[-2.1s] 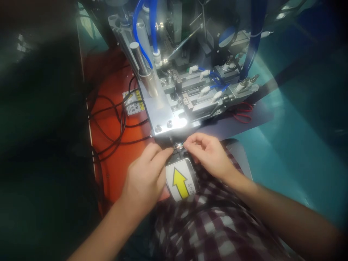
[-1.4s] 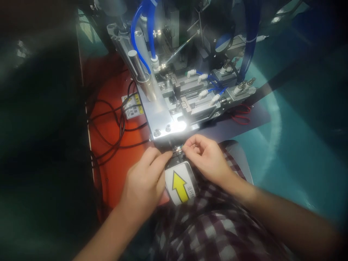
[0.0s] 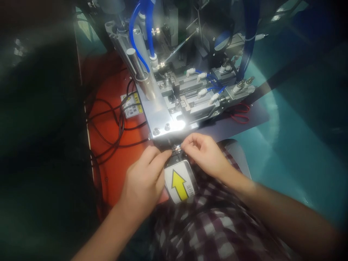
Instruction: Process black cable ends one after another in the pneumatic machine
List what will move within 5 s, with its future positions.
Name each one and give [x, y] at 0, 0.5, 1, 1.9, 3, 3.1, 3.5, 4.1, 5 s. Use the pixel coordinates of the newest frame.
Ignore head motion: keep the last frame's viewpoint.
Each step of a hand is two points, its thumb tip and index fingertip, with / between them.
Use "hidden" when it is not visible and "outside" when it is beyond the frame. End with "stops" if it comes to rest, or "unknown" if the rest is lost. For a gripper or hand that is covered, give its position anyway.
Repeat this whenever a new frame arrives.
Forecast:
black cable with stripped end: [174, 152] [174, 152] [174, 152] [174, 152] [180, 150] [180, 150] [180, 149] [177, 150] [157, 159]
left hand: [162, 161]/[171, 153] [163, 161]/[171, 154] [162, 161]/[171, 154] [163, 162]/[171, 154] [164, 161]/[176, 151] [164, 161]/[177, 152] [164, 160]/[176, 151] [163, 161]/[175, 154] [130, 171]/[145, 162]

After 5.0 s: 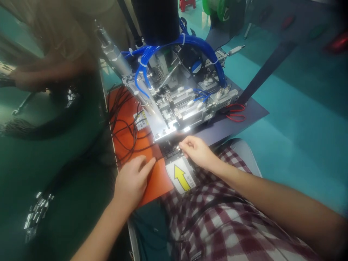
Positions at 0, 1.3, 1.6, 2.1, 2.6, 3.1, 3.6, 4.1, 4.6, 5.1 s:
black cable with stripped end: [162, 157] [163, 155] [162, 156] [162, 156] [160, 157] [158, 159] [159, 160] [151, 145] stops
left hand: [143, 167]/[154, 160] [146, 166]/[155, 160] [146, 166]/[156, 160] [146, 166]/[156, 160] [147, 176]/[156, 161] [148, 177]/[157, 160] [149, 177]/[158, 161] [145, 158]/[152, 145] stops
right hand: [179, 144]/[183, 151] [180, 143]/[183, 150] [181, 144]/[183, 149] [181, 152]/[180, 151] [209, 171]/[205, 170] [217, 177]/[214, 178] [224, 176]/[221, 177] stops

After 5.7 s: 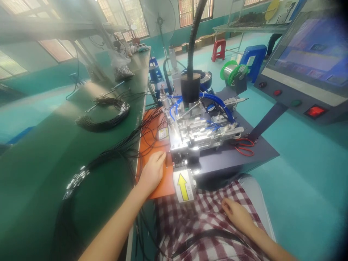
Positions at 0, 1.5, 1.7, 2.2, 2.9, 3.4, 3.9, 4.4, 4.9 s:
black cable with stripped end: [167, 152] [188, 203] [195, 202] [193, 193] [187, 191] [185, 191] [185, 193] stops
left hand: [161, 162]/[168, 154] [182, 211]/[187, 204] [193, 208]/[200, 209] [192, 201]/[195, 202] [186, 198]/[188, 196] [185, 197]/[186, 197] [186, 197]/[185, 197] [185, 200]/[184, 200] [186, 199]/[187, 190]
right hand: [225, 205]/[224, 209] [200, 207]/[201, 212] [203, 204]/[201, 199] [202, 200]/[195, 190] [199, 201]/[192, 187] [197, 204]/[187, 194] [194, 200]/[186, 190] [191, 199]/[190, 195] [187, 196]/[188, 200]

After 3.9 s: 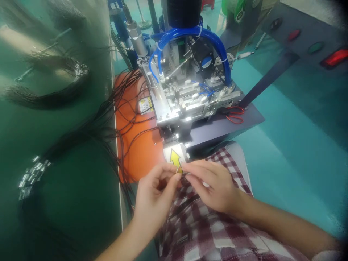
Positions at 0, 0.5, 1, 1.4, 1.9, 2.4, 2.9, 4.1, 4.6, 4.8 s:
black cable with stripped end: [180, 170] [180, 170] [180, 171] [180, 173] [176, 164] [168, 162] [176, 146] [175, 144] [180, 149] [183, 153]
left hand: [181, 174]/[180, 174] [181, 177]/[179, 177] [182, 177]/[181, 167] [177, 176]/[178, 179] [173, 168]/[172, 168] [167, 162]/[167, 163] [177, 147]/[177, 150] [176, 145]/[173, 151] [180, 149]/[179, 153] [184, 154]/[181, 159]
right hand: [191, 176]/[181, 167] [187, 175]/[186, 171] [183, 173]/[184, 177] [184, 174]/[186, 179] [182, 166]/[181, 167] [175, 166]/[174, 174] [184, 147]/[185, 153] [186, 147]/[177, 143] [180, 147]/[187, 153] [180, 148]/[185, 152]

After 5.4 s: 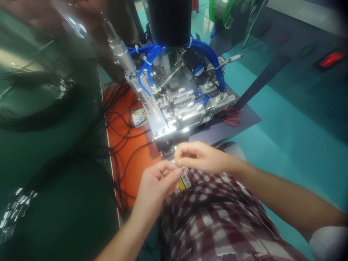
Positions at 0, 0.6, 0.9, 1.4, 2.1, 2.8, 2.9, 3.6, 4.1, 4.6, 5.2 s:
black cable with stripped end: [182, 168] [180, 166] [181, 168] [184, 173] [178, 163] [180, 167] [180, 166] [180, 170] [180, 165] [177, 164] [176, 165]
left hand: [183, 167]/[180, 176] [180, 165]/[176, 176] [182, 168]/[177, 179] [185, 172]/[182, 180] [177, 166]/[176, 167] [180, 167]/[178, 174] [178, 165]/[176, 174] [182, 168]/[177, 177] [181, 165]/[177, 172] [178, 165]/[174, 170] [178, 167]/[174, 174]
right hand: [178, 162]/[180, 166] [180, 166]/[183, 167] [180, 166]/[183, 170] [181, 168]/[185, 170] [179, 165]/[183, 169] [181, 168]/[186, 177] [180, 166]/[186, 176] [181, 168]/[183, 170] [181, 163]/[182, 168] [180, 165]/[182, 172] [180, 169]/[184, 179]

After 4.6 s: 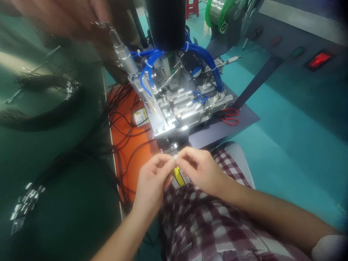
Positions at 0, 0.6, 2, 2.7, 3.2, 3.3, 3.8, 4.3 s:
black cable with stripped end: [176, 159] [174, 159] [176, 154] [172, 150] [169, 152] [169, 150] [169, 148] [170, 147]
left hand: [176, 159]/[173, 165] [176, 161]/[173, 168] [176, 155]/[175, 155] [171, 154]/[172, 157] [165, 158]/[169, 156] [165, 157]/[169, 154] [164, 152]/[167, 151] [164, 152]/[167, 151]
right hand: [178, 159]/[181, 166] [178, 162]/[182, 172] [176, 152]/[178, 153] [172, 144]/[175, 146] [172, 144]/[174, 150] [171, 146]/[176, 153] [180, 137]/[179, 145] [175, 144]/[176, 146]

